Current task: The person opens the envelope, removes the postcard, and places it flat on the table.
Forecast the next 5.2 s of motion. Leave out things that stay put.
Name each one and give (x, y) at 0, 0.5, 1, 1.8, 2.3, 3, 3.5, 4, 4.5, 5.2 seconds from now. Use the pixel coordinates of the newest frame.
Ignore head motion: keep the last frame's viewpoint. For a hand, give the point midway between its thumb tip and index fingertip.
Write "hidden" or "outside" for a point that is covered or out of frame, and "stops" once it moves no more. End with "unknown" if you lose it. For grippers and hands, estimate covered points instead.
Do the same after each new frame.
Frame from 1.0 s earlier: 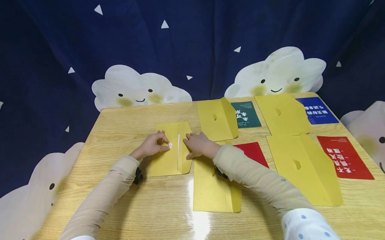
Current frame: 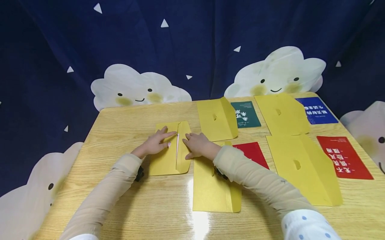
white postcard with red stripe: hidden hidden (175, 148) (175, 148) (177, 149) (179, 148) (180, 148) (181, 146) stops
right hand: (185, 149) (185, 149) (185, 149) (180, 152) (182, 151) (186, 150) (188, 149) (190, 146) (188, 141) (190, 139)

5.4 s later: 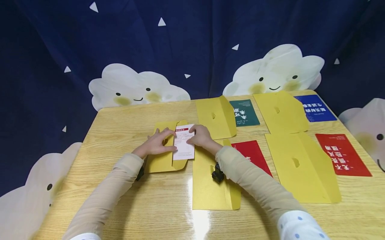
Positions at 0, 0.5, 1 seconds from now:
yellow envelope: (166, 147) (164, 148) (158, 147)
left hand: (179, 142) (176, 144) (170, 143)
right hand: (190, 137) (193, 134) (194, 130)

